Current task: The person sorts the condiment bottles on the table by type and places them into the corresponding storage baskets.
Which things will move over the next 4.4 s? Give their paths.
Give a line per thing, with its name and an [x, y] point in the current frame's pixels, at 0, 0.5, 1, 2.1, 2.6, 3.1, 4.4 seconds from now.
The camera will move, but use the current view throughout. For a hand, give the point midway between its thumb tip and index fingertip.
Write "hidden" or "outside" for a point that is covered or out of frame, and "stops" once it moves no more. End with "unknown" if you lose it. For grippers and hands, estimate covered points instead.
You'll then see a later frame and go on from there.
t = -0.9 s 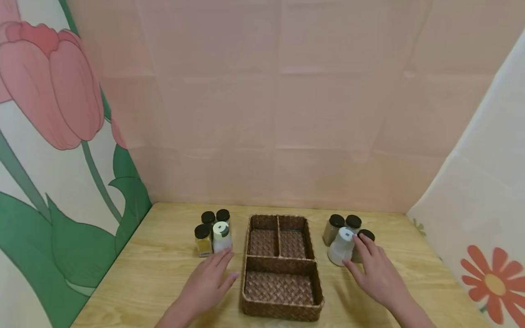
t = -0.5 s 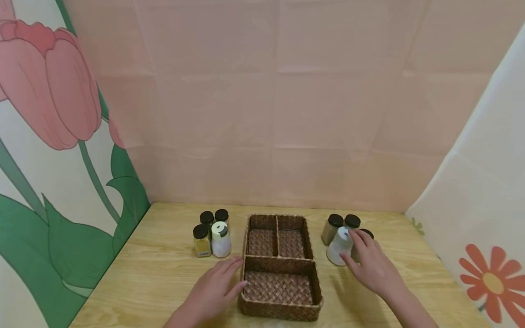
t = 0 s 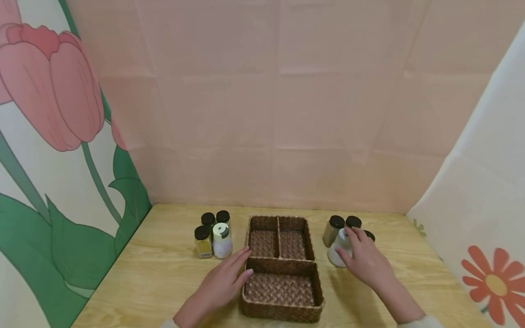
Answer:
white shaker with pale blue cap: [339, 248] [339, 248] [338, 248] [338, 249] [338, 249] [338, 248] [315, 254]
right hand: [354, 236] [351, 235] [354, 237] [350, 237] [351, 239] [351, 237] [325, 244]

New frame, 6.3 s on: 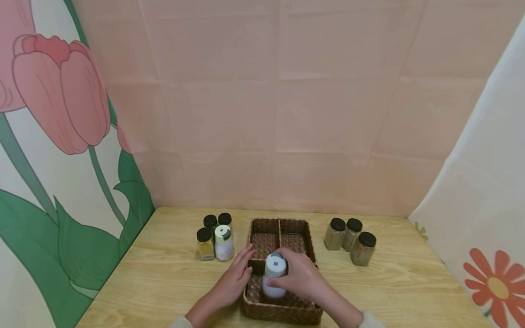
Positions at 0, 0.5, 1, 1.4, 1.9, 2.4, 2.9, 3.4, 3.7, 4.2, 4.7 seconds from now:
white shaker with pale blue cap: [275, 276] [269, 278] [265, 280] stops
right hand: [282, 268] [275, 274] [273, 279] [273, 280] [271, 279] [272, 280] [272, 279] [272, 276] [277, 264] [292, 255] [313, 247]

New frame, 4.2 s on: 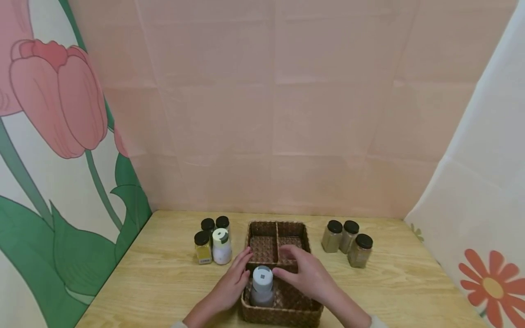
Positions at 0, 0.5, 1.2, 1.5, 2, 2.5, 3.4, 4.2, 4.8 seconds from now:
right hand: [290, 258] [311, 249] [345, 246] [358, 247] [376, 246] [381, 246] [378, 246] [373, 245] [372, 246]

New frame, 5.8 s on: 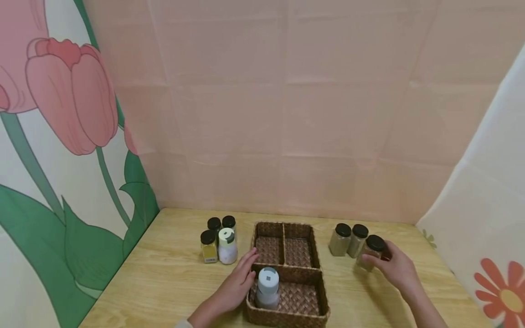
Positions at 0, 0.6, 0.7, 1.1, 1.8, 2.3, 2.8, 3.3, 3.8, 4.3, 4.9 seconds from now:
black-lidded jar of brown spice: [371, 252] [358, 245] [351, 242] [341, 238] [327, 235] [317, 238] [308, 245] [305, 247] [304, 249] [304, 252] [302, 253]
right hand: [383, 250] [370, 239] [363, 237] [355, 233] [339, 231] [327, 232] [322, 238] [318, 239] [316, 246] [313, 251] [311, 255]

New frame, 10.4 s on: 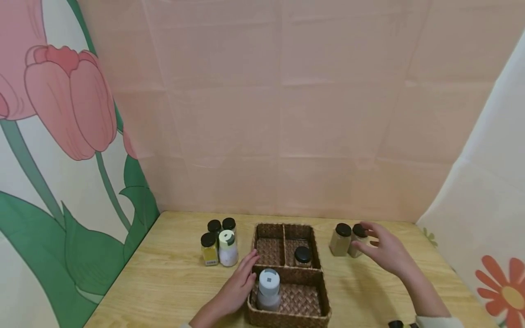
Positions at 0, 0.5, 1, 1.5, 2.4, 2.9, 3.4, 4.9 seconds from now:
black-lidded jar of beige spice: [357, 239] [357, 239] [357, 239] [358, 241] [357, 241] [358, 241] hidden [355, 226]

